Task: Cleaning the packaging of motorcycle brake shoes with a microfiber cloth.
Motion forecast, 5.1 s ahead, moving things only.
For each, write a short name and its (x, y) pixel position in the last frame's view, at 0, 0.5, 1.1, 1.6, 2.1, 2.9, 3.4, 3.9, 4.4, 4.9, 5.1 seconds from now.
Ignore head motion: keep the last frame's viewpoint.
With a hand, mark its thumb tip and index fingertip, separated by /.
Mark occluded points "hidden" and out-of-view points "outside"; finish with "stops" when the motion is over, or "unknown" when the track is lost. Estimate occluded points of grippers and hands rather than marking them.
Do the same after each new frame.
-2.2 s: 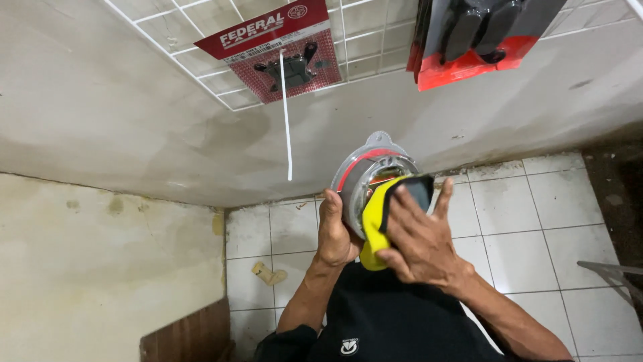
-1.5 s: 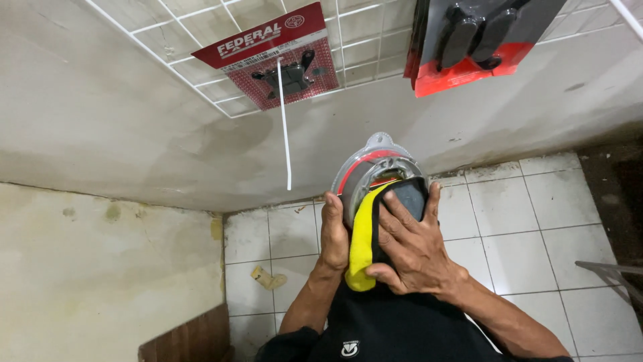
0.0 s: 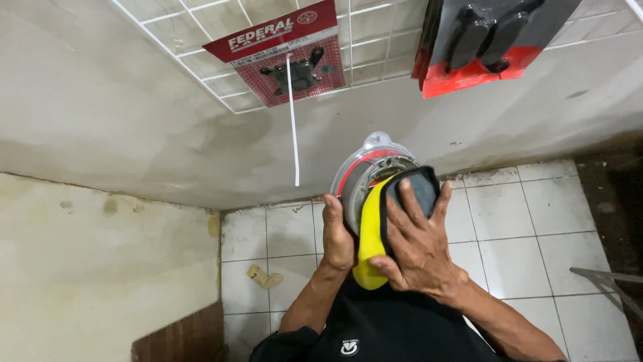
round clear plastic brake shoe package: (373, 183) (368, 190) (361, 185) (366, 195) (360, 196) (355, 191) (362, 187) (360, 191) (358, 195) stops
yellow and gray microfiber cloth: (394, 217) (395, 223) (393, 222) (405, 204) (392, 211) (383, 214) (386, 214) (387, 219) (393, 217) (384, 225) (391, 210)
left hand: (322, 200)/(357, 185) (322, 195)/(363, 177) (316, 206)/(335, 170) (325, 193)/(352, 162) (333, 201)/(352, 172) (333, 210)/(354, 182) (345, 213)/(358, 192) (334, 208)/(349, 181) (335, 210)/(349, 176) (329, 215)/(336, 178) (328, 214)/(339, 179)
right hand: (373, 257)/(376, 202) (383, 248)/(386, 196) (389, 236)/(393, 196) (407, 214)/(397, 179) (391, 225)/(383, 192) (378, 245)/(364, 211) (373, 245)/(359, 214) (381, 244)/(372, 210) (386, 236)/(376, 201) (388, 240)/(379, 207) (385, 242)/(374, 210)

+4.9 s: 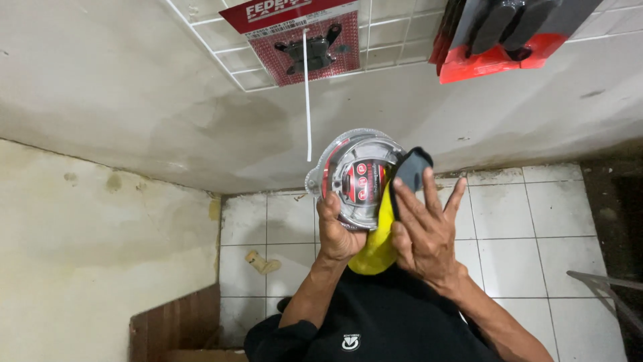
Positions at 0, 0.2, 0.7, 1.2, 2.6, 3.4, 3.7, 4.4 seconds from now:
round clear plastic brake shoe package: (360, 179) (362, 178) (369, 175) (366, 178) (382, 200) (378, 200) (380, 199) (383, 229)
yellow and gray microfiber cloth: (392, 209) (400, 194) (396, 207) (411, 210) (421, 218) (462, 197) (436, 167) (391, 192)
left hand: (337, 195)/(345, 160) (335, 196)/(348, 162) (340, 193)/(356, 168) (339, 196)/(344, 164) (380, 217)/(381, 190) (376, 221)/(384, 201) (393, 226)/(391, 209) (388, 232)/(387, 217)
right hand: (394, 224)/(387, 190) (392, 226)/(382, 193) (386, 239)/(371, 213) (404, 222)/(395, 208) (425, 171)/(410, 163) (515, 157)/(504, 161) (446, 203)/(428, 199) (382, 220)/(375, 195)

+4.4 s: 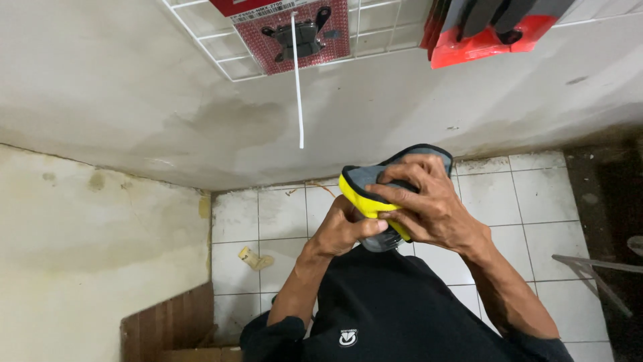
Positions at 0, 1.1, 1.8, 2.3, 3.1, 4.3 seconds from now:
round clear plastic brake shoe package: (380, 223) (379, 229) (367, 185) (374, 185) (369, 177) (356, 192)
yellow and gray microfiber cloth: (388, 185) (397, 192) (401, 207) (422, 180) (423, 181) (397, 178)
left hand: (385, 226)/(384, 211) (380, 224)/(384, 200) (378, 222)/(366, 188) (345, 202)/(357, 171) (367, 199)/(359, 164) (374, 216)/(373, 191)
right hand: (379, 213)/(372, 188) (377, 208)/(373, 189) (414, 183)/(410, 171) (412, 166)/(413, 152) (410, 192)/(415, 170) (388, 208)/(376, 174)

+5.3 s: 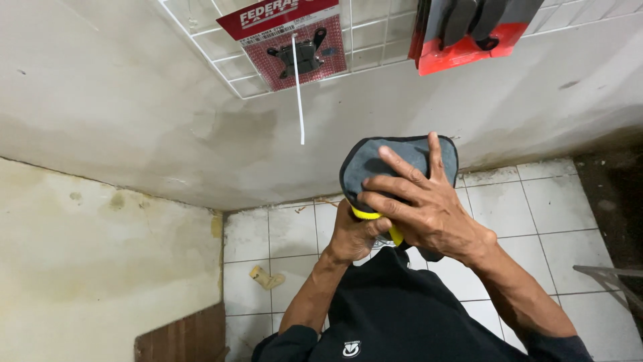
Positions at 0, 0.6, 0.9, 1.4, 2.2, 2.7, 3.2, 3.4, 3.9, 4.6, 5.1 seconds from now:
round clear plastic brake shoe package: (380, 227) (376, 197) (376, 185) (366, 174) (370, 175) (368, 178) (369, 185) (368, 184) (366, 182) (368, 180) (361, 168)
yellow and gray microfiber cloth: (396, 177) (406, 191) (412, 192) (402, 207) (413, 192) (402, 188) (407, 187) (405, 190) (403, 187) (403, 183) (393, 185)
left hand: (388, 226)/(382, 194) (393, 221)/(385, 193) (382, 210)/(375, 182) (364, 196)/(348, 167) (367, 195)/(352, 166) (375, 204)/(365, 179) (377, 207)/(369, 184) (375, 208)/(369, 184) (375, 204)/(366, 179) (374, 204)/(369, 180) (331, 202)/(357, 182)
right hand: (381, 208)/(363, 197) (406, 172)/(400, 161) (418, 167)/(415, 161) (407, 191)/(403, 186) (403, 201)/(404, 191) (386, 204)/(385, 185) (391, 197)/(392, 179) (391, 198)/(389, 180) (391, 200)/(388, 178) (386, 199)/(383, 177) (368, 248)/(353, 224)

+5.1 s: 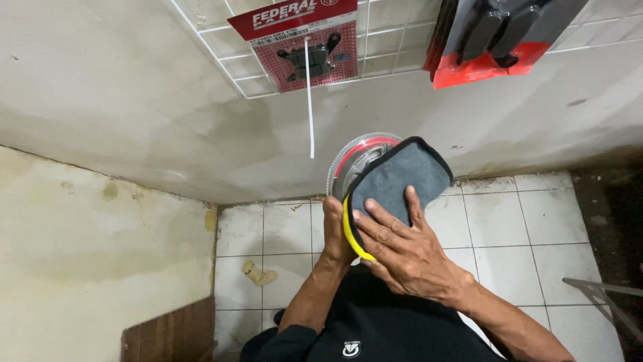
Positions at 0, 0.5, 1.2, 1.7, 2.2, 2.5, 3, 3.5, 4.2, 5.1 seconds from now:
round clear plastic brake shoe package: (364, 171) (351, 187) (346, 178) (330, 183) (337, 180) (331, 218) (333, 192) (345, 199) (342, 219) (279, 192)
yellow and gray microfiber cloth: (396, 191) (385, 192) (369, 202) (353, 205) (350, 206) (350, 218) (338, 211) (360, 219) (350, 235) (278, 228)
left hand: (331, 205)/(358, 184) (319, 200)/(347, 177) (312, 204)/(335, 194) (322, 248)/(310, 201) (336, 227)/(334, 206) (323, 222)/(350, 232) (312, 211)/(341, 218) (318, 211)/(349, 218) (334, 220)/(357, 223) (244, 213)/(285, 205)
right hand: (367, 253)/(353, 227) (374, 216)/(371, 178) (343, 257)/(338, 221) (324, 265)/(317, 220) (328, 263)/(313, 218) (340, 228)/(331, 199) (331, 208)/(338, 154) (370, 180)/(356, 155) (348, 202)/(335, 186) (273, 215)/(284, 170)

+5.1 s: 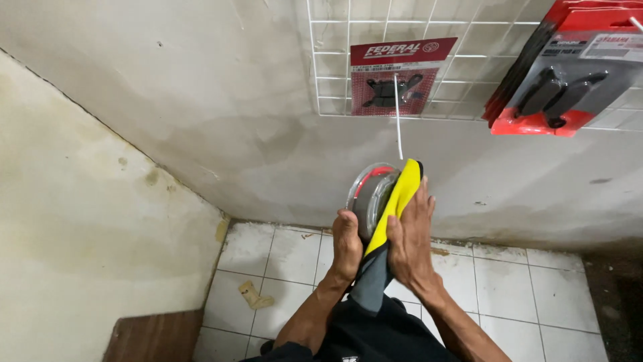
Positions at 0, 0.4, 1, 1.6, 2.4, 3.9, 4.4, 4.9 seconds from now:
round clear plastic brake shoe package: (375, 202) (393, 208) (413, 235) (405, 219) (399, 226) (424, 287) (405, 282) (384, 252)
yellow and gray microfiber cloth: (389, 229) (416, 231) (439, 245) (442, 260) (443, 253) (464, 269) (448, 269) (429, 263)
left hand: (341, 213)/(373, 217) (361, 220)/(389, 215) (395, 234)/(414, 245) (364, 241)/(374, 213) (350, 251)/(361, 217) (407, 275)/(412, 276) (379, 269)/(389, 267) (343, 243)/(365, 229)
right hand: (391, 216)/(405, 181) (412, 235)/(421, 191) (448, 226)/(428, 201) (451, 225)/(442, 218) (468, 217)/(453, 206) (429, 244)/(449, 257) (409, 240)/(433, 255) (410, 213)/(414, 230)

